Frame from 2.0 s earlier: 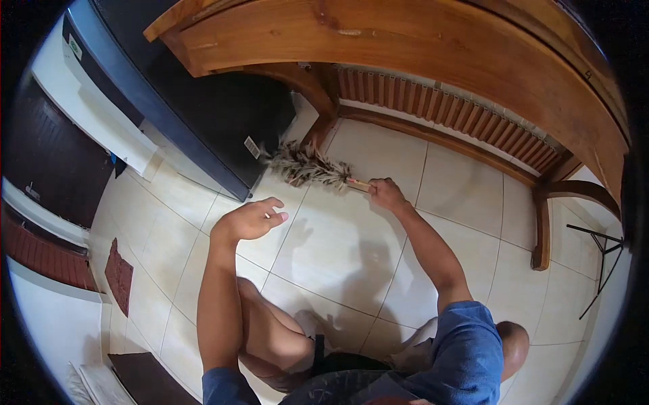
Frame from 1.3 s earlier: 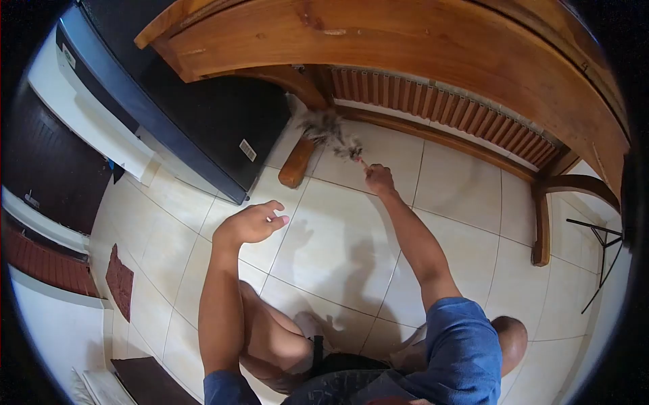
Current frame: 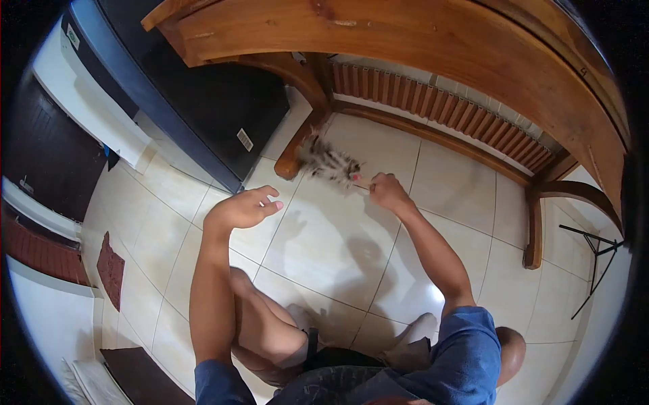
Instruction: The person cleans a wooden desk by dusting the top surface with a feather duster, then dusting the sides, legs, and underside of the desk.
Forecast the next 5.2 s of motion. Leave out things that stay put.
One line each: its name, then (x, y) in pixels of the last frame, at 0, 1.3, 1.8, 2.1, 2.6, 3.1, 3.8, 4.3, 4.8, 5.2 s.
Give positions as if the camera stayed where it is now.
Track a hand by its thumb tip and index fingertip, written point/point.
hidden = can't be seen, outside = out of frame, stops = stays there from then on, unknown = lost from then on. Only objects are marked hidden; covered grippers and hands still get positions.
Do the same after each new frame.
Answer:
feather duster: (336, 166) (318, 132) (328, 114) (344, 90) (322, 110) (320, 110) (297, 88) (276, 94) (223, 69) (253, 93)
left hand: (281, 205)/(274, 197) (303, 216)/(295, 204) (309, 218)/(300, 207) (313, 219)/(304, 208) (319, 221)/(310, 207) (312, 220)/(303, 207) (322, 221)/(313, 208) stops
right hand: (371, 188)/(374, 184) (365, 154)/(366, 154) (376, 137)/(378, 136) (383, 128)/(383, 122) (370, 141)/(373, 142) (365, 144)/(365, 143) (370, 122)/(368, 122) (360, 132)/(358, 127) (348, 130)/(348, 125) (351, 127)/(349, 118)

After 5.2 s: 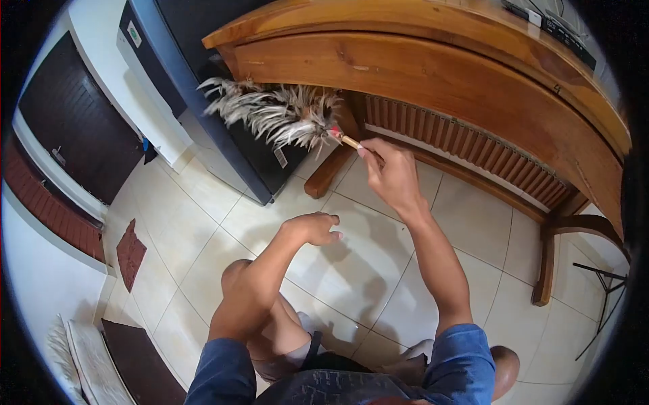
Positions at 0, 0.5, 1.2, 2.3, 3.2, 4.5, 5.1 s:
feather duster: (292, 117) (309, 113) (356, 145) (335, 182) (294, 115) (352, 145) (306, 139)
left hand: (340, 236)/(334, 223) (337, 234)/(332, 222) (333, 231)/(328, 220) (336, 232)/(331, 222) (341, 233)/(334, 222) (325, 221)/(322, 212) (267, 220)/(272, 215)
right hand: (366, 152)/(366, 145) (373, 144)/(372, 143) (385, 170)/(387, 169) (380, 197)/(381, 198) (363, 148)/(366, 147) (337, 201)/(337, 193) (299, 204)/(299, 193)

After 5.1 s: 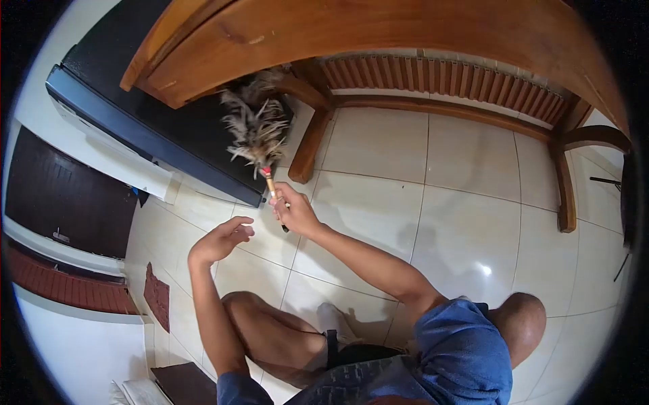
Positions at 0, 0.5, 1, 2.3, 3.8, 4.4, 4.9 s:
feather duster: (260, 134) (253, 122) (227, 115) (302, 100) (324, 120) (344, 76) (325, 80)
left hand: (247, 232)/(252, 224) (255, 229)/(258, 218) (239, 254)/(241, 245) (267, 228)/(263, 222) (260, 234)/(257, 228) (255, 229)/(254, 225) (253, 225)/(253, 223)
right hand: (276, 203)/(273, 191) (249, 181)/(248, 167) (216, 169)/(217, 159) (286, 140)/(285, 141) (331, 158)/(331, 159) (383, 100)/(379, 90) (365, 92)/(365, 88)

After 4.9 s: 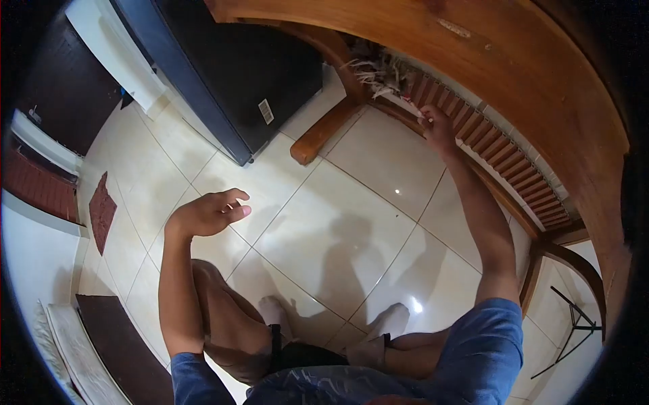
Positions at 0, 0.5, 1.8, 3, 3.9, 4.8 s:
feather duster: (388, 81) (391, 98) hidden (398, 95) hidden (387, 65)
left hand: (248, 208)/(245, 200) (236, 213)/(235, 204) (233, 221)/(232, 210) (237, 224)/(234, 213) (241, 224)/(239, 212) (250, 224)/(246, 212)
right hand: (421, 116)/(422, 112) (426, 126)/(425, 123) (458, 55)/(457, 56) (433, 123)/(433, 121) (445, 75)/(449, 71) (438, 92)/(440, 93)

